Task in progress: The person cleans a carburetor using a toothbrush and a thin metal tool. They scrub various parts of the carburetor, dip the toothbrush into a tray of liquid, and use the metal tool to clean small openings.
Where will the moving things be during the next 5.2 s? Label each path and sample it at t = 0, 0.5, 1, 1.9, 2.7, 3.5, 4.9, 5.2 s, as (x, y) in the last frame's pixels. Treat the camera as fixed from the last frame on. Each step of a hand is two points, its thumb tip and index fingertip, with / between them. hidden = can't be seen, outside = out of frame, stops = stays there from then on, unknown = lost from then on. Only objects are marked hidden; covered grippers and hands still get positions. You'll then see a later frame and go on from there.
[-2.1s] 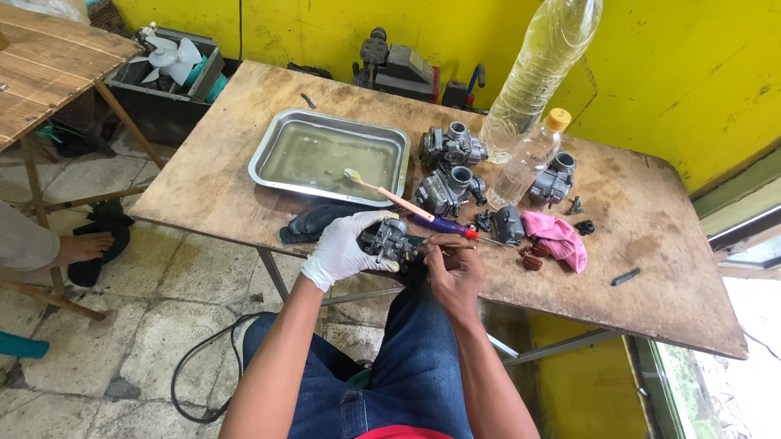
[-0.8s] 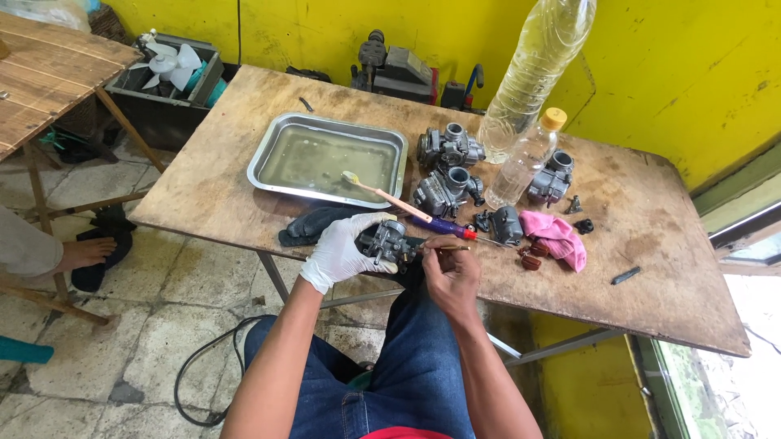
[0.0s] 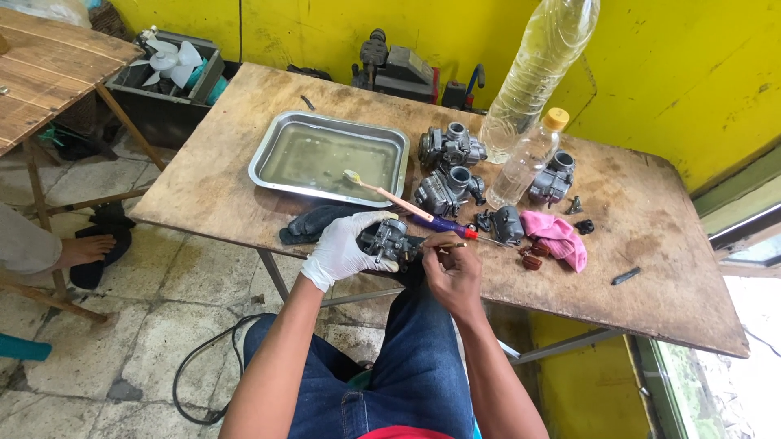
peach toothbrush: (387, 195) (387, 195) (387, 195) (383, 193) (396, 197) (450, 263) (420, 284) (424, 298)
thin metal tool: (442, 246) (444, 243) (438, 226) hidden hidden (402, 207) stops
right hand: (430, 248)/(425, 246) (430, 244)/(426, 241) (442, 245)/(436, 236) (420, 216)/(408, 205) (427, 221)/(424, 210) (480, 294)/(472, 278) (443, 324)/(438, 300) (447, 336)/(441, 315)

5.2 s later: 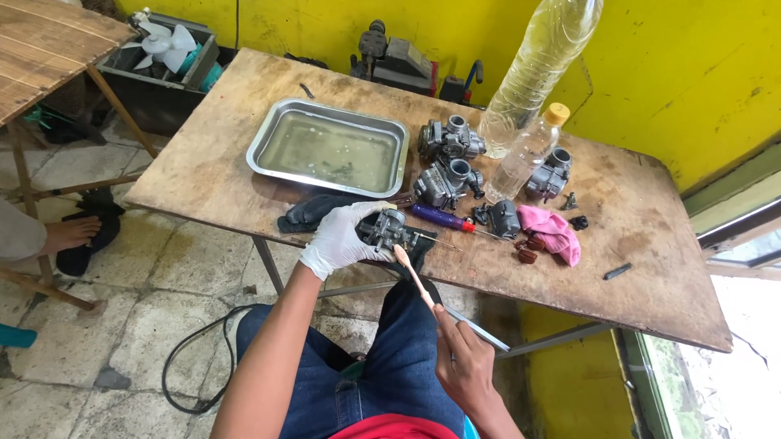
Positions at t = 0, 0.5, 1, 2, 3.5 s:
peach toothbrush: (422, 290) (418, 282) (413, 282) (400, 261) (434, 289)
left hand: (397, 257)/(395, 208) (396, 260)/(395, 208) (396, 261)/(394, 208) (395, 255)/(392, 225) (402, 248)/(393, 194)
right hand: (442, 328)/(438, 308) (438, 323)/(433, 300) (428, 325)/(426, 297) (419, 304)/(415, 276) (452, 331)/(450, 310)

